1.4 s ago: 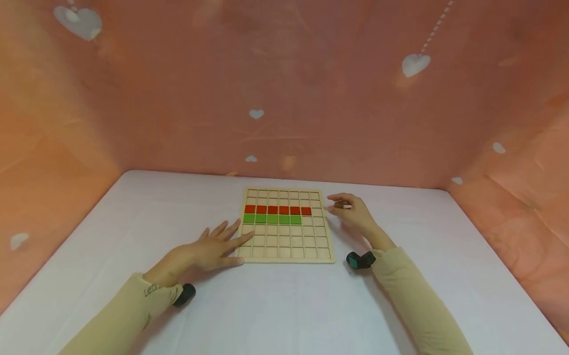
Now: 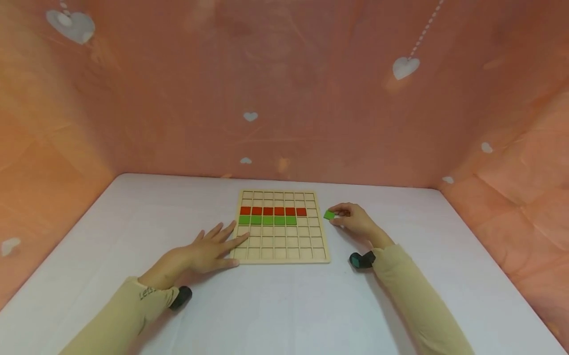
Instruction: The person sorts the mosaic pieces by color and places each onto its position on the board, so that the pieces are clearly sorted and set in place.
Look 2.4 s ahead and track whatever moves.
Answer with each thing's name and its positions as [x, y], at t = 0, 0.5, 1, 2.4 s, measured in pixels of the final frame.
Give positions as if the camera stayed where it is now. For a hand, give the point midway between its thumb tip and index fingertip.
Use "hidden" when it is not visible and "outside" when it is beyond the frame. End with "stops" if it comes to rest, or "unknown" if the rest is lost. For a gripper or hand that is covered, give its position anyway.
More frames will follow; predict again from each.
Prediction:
green square mosaic tile: [329, 215] [327, 216] [320, 213] [301, 220]
right hand: [327, 216] [324, 215] [317, 214] [300, 220]

